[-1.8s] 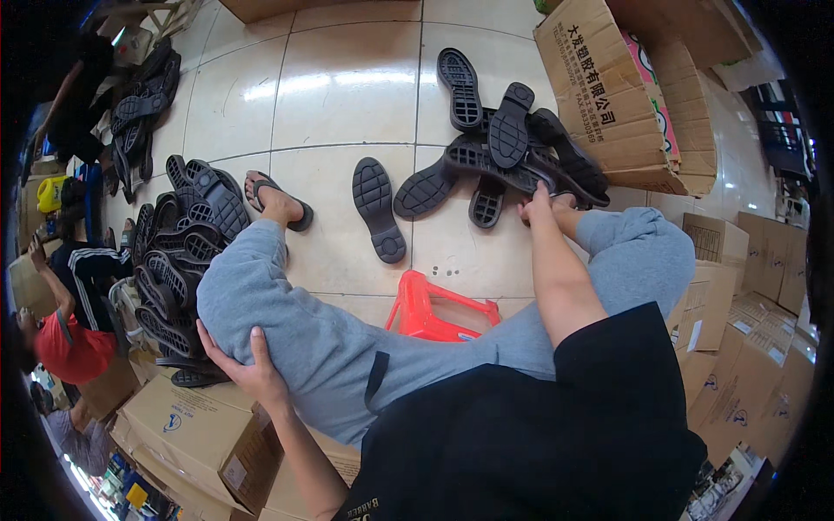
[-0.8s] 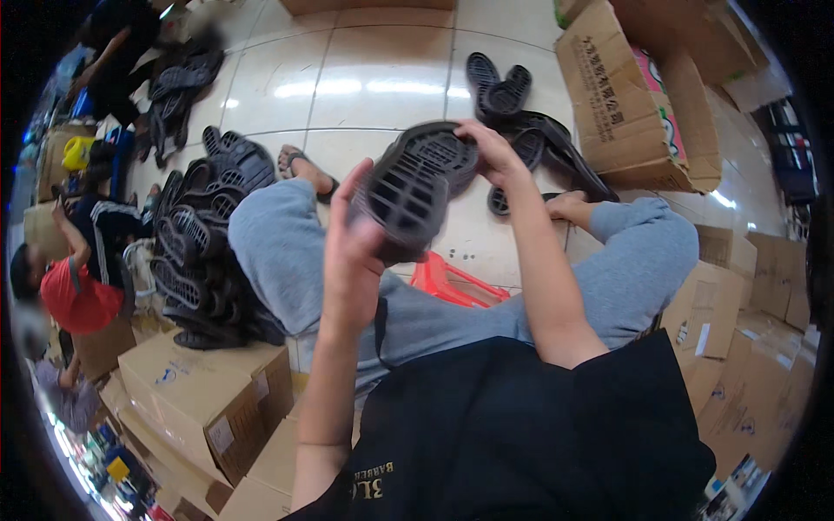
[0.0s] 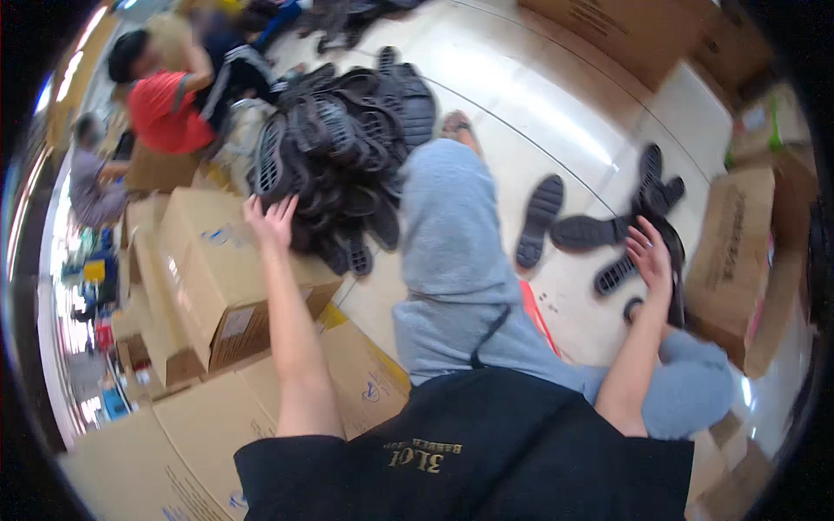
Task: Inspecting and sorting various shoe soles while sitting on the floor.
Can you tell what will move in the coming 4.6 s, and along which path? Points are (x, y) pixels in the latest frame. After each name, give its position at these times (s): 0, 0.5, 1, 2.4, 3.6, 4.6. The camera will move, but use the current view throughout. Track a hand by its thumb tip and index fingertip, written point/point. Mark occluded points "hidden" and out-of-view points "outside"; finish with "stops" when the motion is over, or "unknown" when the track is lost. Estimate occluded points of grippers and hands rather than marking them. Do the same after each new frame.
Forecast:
black rubber shoe sole: (619, 271) (632, 260) (624, 262) (586, 207) (548, 202) (313, 149)
left hand: (246, 203)/(257, 195) (463, 209)/(418, 162) (460, 210)/(416, 162) (568, 231)/(561, 202) (451, 175)/(512, 180) (359, 205)/(336, 184)
right hand: (645, 224)/(635, 215) (605, 272)/(601, 286) (586, 285)/(606, 276) (590, 295)/(602, 270) (613, 197)/(597, 201) (573, 245)/(568, 254)

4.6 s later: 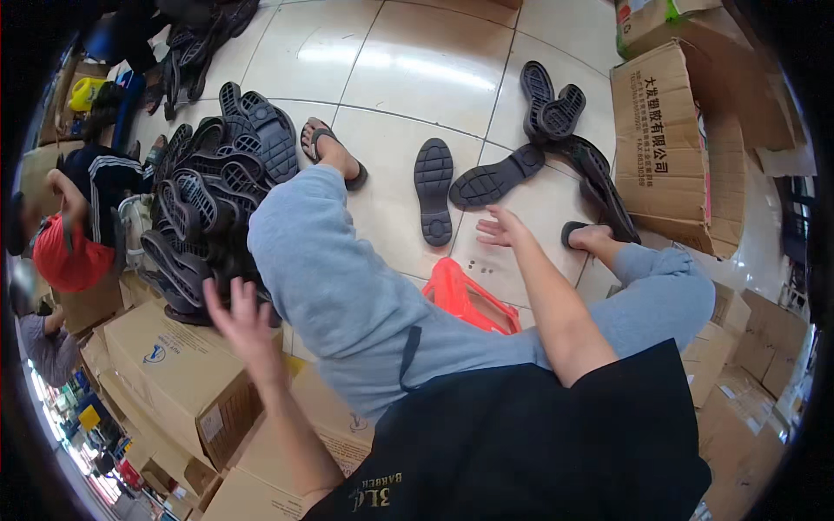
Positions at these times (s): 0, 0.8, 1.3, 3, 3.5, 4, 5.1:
black rubber shoe sole: (434, 190) (439, 193) (393, 177) (149, 273) hidden hidden hidden
black rubber shoe sole: (495, 177) (495, 177) (495, 177) (495, 177) (501, 178) (491, 177) (512, 296)
left hand: (235, 298)/(213, 279) (322, 280)/(249, 257) (380, 276)/(420, 198) (151, 309)/(157, 292) (319, 257)/(256, 222) (316, 254)/(253, 220) (510, 411)/(500, 300)
right hand: (484, 205)/(483, 213) (443, 252)/(429, 233) (453, 270)/(458, 228) (520, 162)/(503, 153) (487, 207)/(484, 191) (473, 192)/(457, 166) (528, 198)/(512, 165)

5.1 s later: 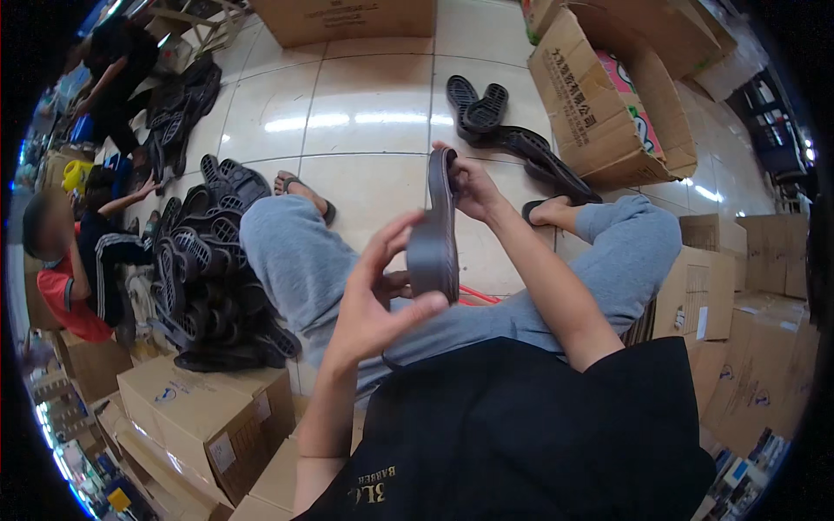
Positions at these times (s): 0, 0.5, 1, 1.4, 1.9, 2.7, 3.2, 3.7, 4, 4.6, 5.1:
black rubber shoe sole: (439, 228) (352, 204) (266, 270) (135, 336) (153, 307) hidden hidden hidden hidden hidden hidden
black rubber shoe sole: (556, 169) (556, 169) (556, 169) (556, 169) (556, 169) (552, 158) (508, 153) (476, 159) (493, 193) (409, 197) (331, 248)
left hand: (444, 302)/(414, 217) (239, 239)/(303, 219) (236, 328)/(238, 290) (158, 383)/(152, 361) (222, 287)/(210, 290) (295, 227)/(248, 201) (313, 232)/(264, 199) (361, 215)/(422, 165) (464, 285)/(462, 225) (309, 197)/(358, 190) (267, 295)/(277, 269)
right hand: (452, 167)/(434, 147) (447, 150)/(433, 173) (430, 157)/(406, 158) (438, 148)/(421, 152) (453, 177)/(450, 179) (565, 191)/(571, 168) (524, 176)/(518, 158) (528, 154)/(502, 147) (521, 124)/(520, 87) (470, 204)/(473, 216) (450, 158)/(436, 146)

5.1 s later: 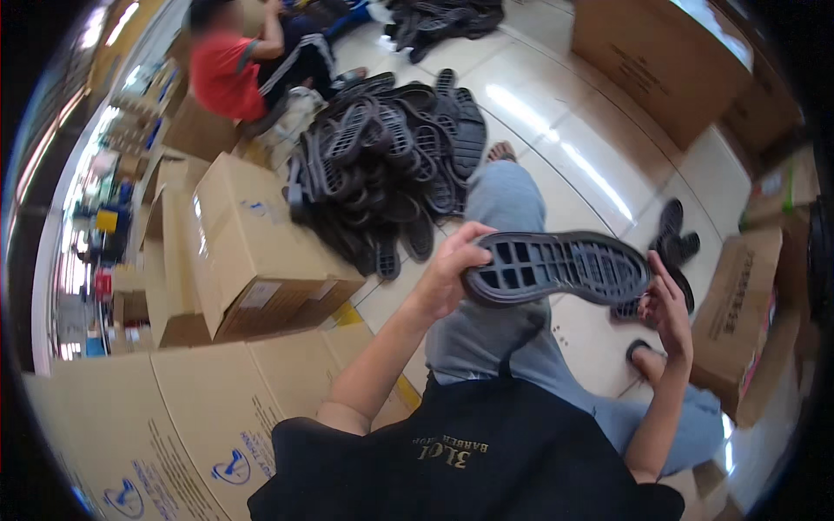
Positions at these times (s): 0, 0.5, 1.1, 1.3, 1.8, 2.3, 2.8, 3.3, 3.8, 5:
black rubber shoe sole: (558, 267) (283, 162) hidden hidden hidden hidden hidden hidden hidden hidden
black rubber shoe sole: (629, 310) (629, 310) (629, 310) (640, 305) (630, 275) (668, 182) (633, 325) (637, 342) (624, 330) (621, 318)
left hand: (481, 251)/(498, 237) (260, 198)/(272, 202) (522, 209)/(497, 160) (496, 217)/(469, 158) (516, 235)/(500, 182) (596, 253)/(594, 191) (600, 348)/(593, 335) (586, 375)/(582, 338) stops
right hand: (657, 277)/(650, 257) (644, 253)/(637, 246) (611, 314)/(604, 324) (600, 306)/(607, 309) (597, 280)/(591, 279) (650, 273)/(633, 240) (684, 298)/(650, 275) (676, 304)/(656, 300) (660, 284)/(648, 282) (652, 258)/(643, 254)

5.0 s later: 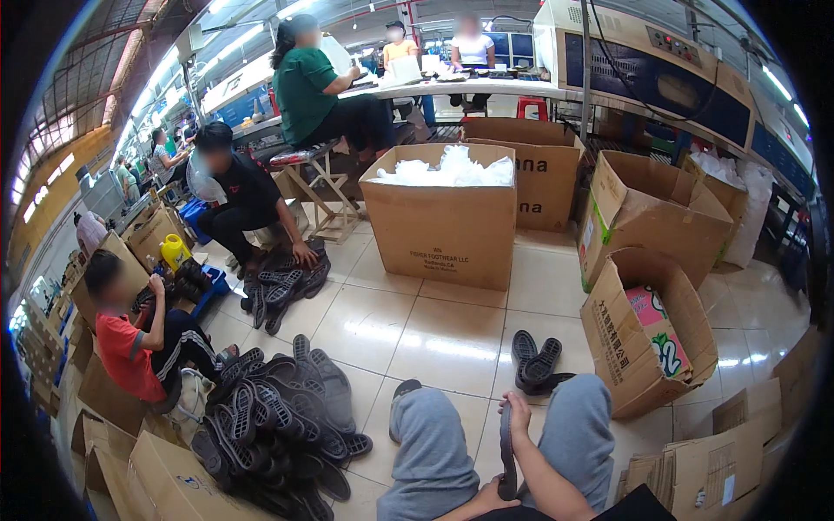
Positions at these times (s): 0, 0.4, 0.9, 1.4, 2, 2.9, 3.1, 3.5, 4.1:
black rubber shoe sole: (507, 449) (513, 459) (509, 460) (503, 459) (519, 463) (517, 467) (516, 467) (517, 465) (449, 433)
left hand: (521, 499)/(505, 473) (517, 509)/(503, 469) (515, 508)/(500, 469) (517, 502)/(500, 465) (525, 506)/(512, 458) (528, 500)/(515, 453) (527, 501)/(513, 454) (530, 497)/(513, 452) (418, 434)/(428, 423)
right hand: (511, 394)/(504, 396) (528, 408)/(523, 411) (517, 410)/(512, 413) (505, 408)/(501, 412) (520, 414)/(516, 426) (497, 428)/(490, 440) (495, 430)/(490, 441) (496, 424)/(491, 438) (475, 429)/(480, 441)

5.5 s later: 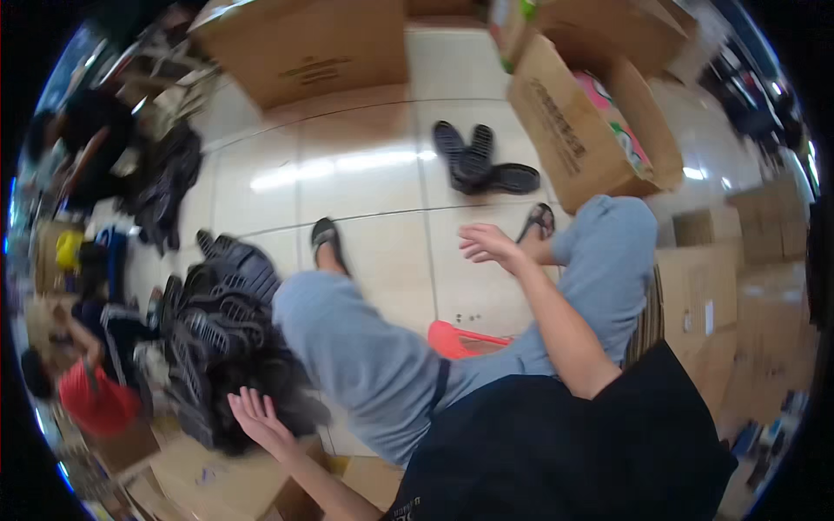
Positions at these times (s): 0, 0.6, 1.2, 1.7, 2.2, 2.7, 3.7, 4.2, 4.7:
black rubber shoe sole: (476, 155) (491, 160) (500, 198) (524, 334) (483, 320) (413, 294) (150, 378) hidden hidden
black rubber shoe sole: (451, 146) (451, 146) (451, 146) (451, 146) (451, 146) (451, 146) (451, 146) (440, 195) (434, 193)
left hand: (233, 397)/(235, 386) (367, 318)/(311, 295) (400, 338)/(358, 311) (505, 352)/(480, 309) (499, 373)/(451, 307) (271, 328)/(356, 295) (181, 393)/(180, 387) (364, 342)/(295, 339) (361, 327)/(294, 316)
right hand: (474, 229)/(471, 232) (482, 179)/(472, 191) (529, 188)/(513, 172) (517, 239)/(501, 192) (448, 233)/(438, 243) (476, 211)/(456, 229) (460, 205)/(443, 215) (452, 215)/(464, 227) (447, 221)/(443, 225)

